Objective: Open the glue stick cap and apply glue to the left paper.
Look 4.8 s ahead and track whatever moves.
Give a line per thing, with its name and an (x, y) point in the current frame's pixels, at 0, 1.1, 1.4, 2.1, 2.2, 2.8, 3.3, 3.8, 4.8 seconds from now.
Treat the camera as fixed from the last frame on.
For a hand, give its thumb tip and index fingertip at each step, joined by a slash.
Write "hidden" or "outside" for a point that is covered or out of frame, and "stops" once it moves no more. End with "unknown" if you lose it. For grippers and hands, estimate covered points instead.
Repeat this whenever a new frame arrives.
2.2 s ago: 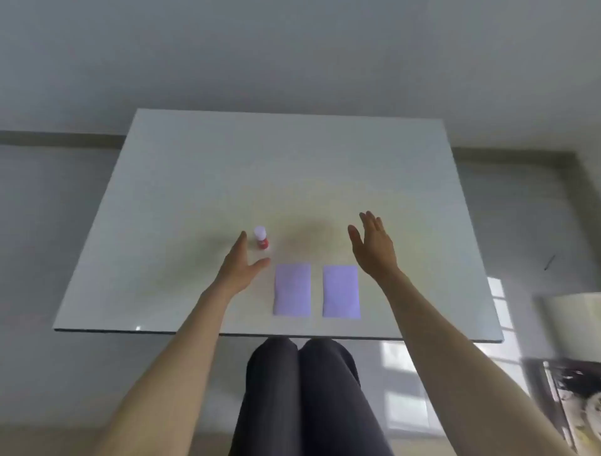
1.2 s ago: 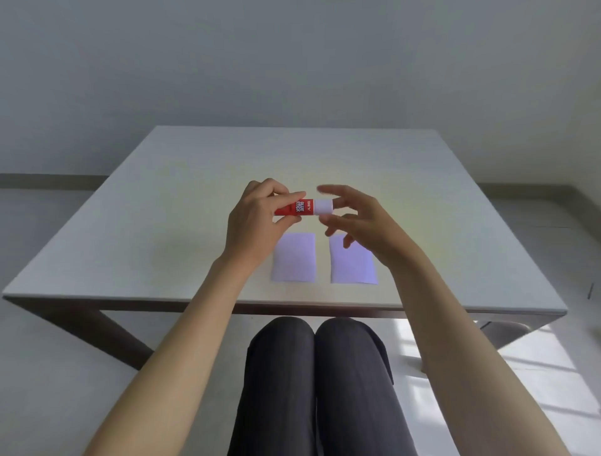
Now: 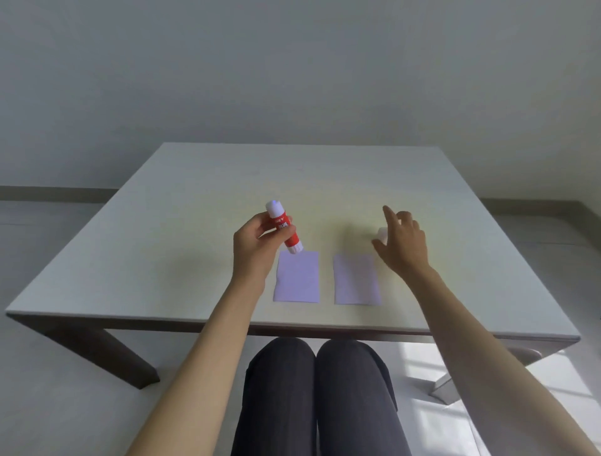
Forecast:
red glue stick: (285, 228) (307, 212) (310, 215) (319, 246) (314, 252) (318, 262) (329, 284) (341, 265) (353, 236)
left hand: (291, 226)/(288, 218) (310, 211)/(316, 202) (311, 216)/(317, 203) (281, 281)/(286, 244) (285, 292)/(281, 241) (287, 292)/(271, 233) (287, 294)/(276, 238) (286, 294)/(284, 244) (285, 291)/(283, 241)
right hand: (376, 240)/(386, 212) (325, 223)/(307, 242) (319, 234)/(324, 253) (325, 251)/(323, 240) (320, 261)/(316, 244) (322, 272)/(308, 255) (340, 289)/(325, 274) (348, 273)/(335, 256) (366, 251)/(351, 243)

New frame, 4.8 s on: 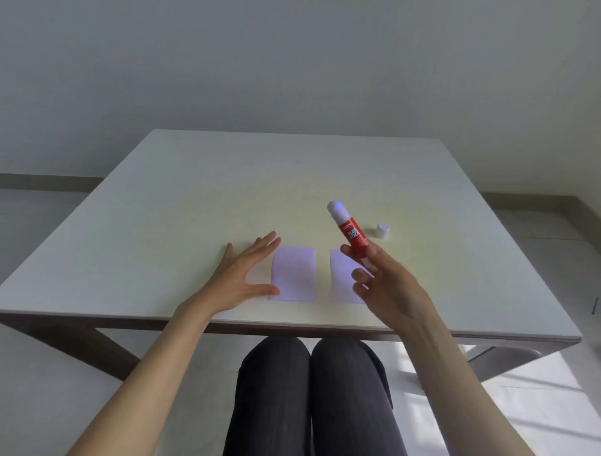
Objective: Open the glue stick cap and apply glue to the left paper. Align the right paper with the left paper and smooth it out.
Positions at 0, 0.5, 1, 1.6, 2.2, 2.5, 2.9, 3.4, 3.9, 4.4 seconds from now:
red glue stick: (352, 232) (273, 220) (246, 211) stops
pale purple paper with printed side: (293, 274) (293, 274) (293, 274) (302, 254) (352, 244) (359, 265) (356, 269) (355, 270) (351, 276) (318, 270)
left hand: (280, 288)/(278, 236) (278, 216)/(277, 223) (250, 209)/(245, 214) (232, 200)/(229, 193) (332, 253)/(332, 258) (340, 271)/(339, 278) (337, 274)/(335, 279) (336, 275)/(331, 281) (338, 277)/(336, 249) (307, 281)/(308, 246)
right hand: (366, 248)/(350, 240) (306, 275)/(314, 258) (272, 315)/(286, 277) (329, 259)/(327, 263) (379, 258)/(377, 266) (386, 276)/(386, 283) (381, 281)/(379, 287) (379, 281)/(380, 288) (377, 282)/(370, 264) (334, 277)/(330, 255)

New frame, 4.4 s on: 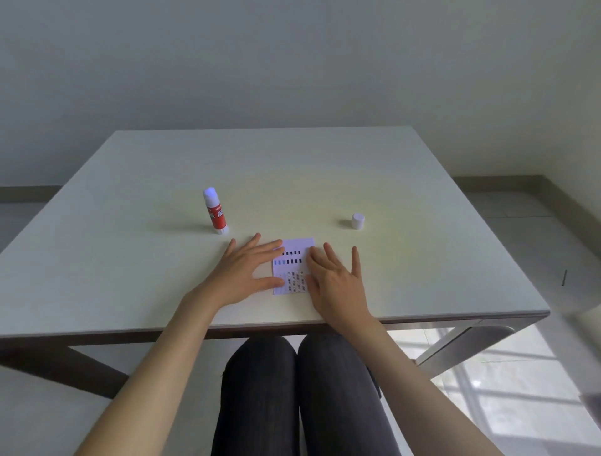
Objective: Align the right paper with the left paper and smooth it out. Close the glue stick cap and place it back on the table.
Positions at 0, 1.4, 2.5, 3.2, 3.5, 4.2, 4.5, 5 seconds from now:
red glue stick: (216, 212) (216, 212) (216, 212) (223, 212) (258, 204) (269, 208) (274, 210) (272, 223)
pale purple paper with printed side: (294, 266) (269, 272) stops
left hand: (283, 278)/(284, 242) (281, 286)/(277, 243) (278, 284)/(274, 236) (222, 209)/(224, 225) (256, 199)/(262, 192) (265, 200)/(274, 197) (273, 202)/(277, 199) (283, 212)/(265, 211)
right hand: (310, 272)/(306, 250) (269, 291)/(293, 243) (286, 274)/(297, 236) (295, 264)/(308, 225) (297, 219)/(277, 230) (295, 218)/(261, 239) (276, 239)/(291, 235) (276, 246)/(289, 247)

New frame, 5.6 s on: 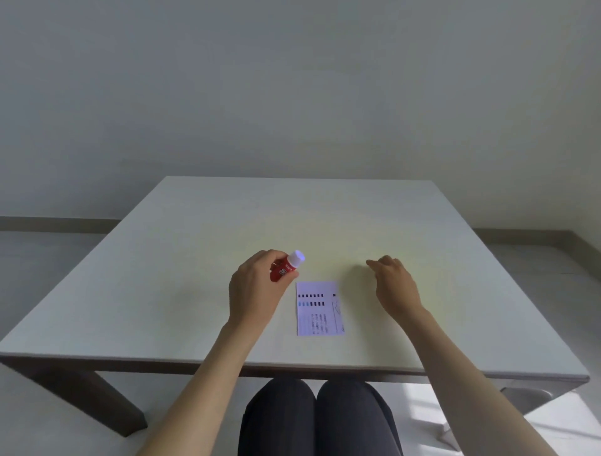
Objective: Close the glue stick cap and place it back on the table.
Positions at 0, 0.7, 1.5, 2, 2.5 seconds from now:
red glue stick: (285, 267) (301, 276) (295, 288) (287, 263) (274, 259)
white glue stick cap: (359, 268) (322, 266) (311, 284) (293, 253) (273, 243)
left hand: (295, 269)/(286, 262) (315, 280)/(304, 266) (309, 291)/(291, 281) (303, 267)/(280, 261) (285, 258)/(265, 255)
right hand: (385, 275)/(370, 260) (328, 257)/(323, 252) (305, 281)/(314, 285) (328, 242)/(333, 279) (358, 243)/(345, 268)

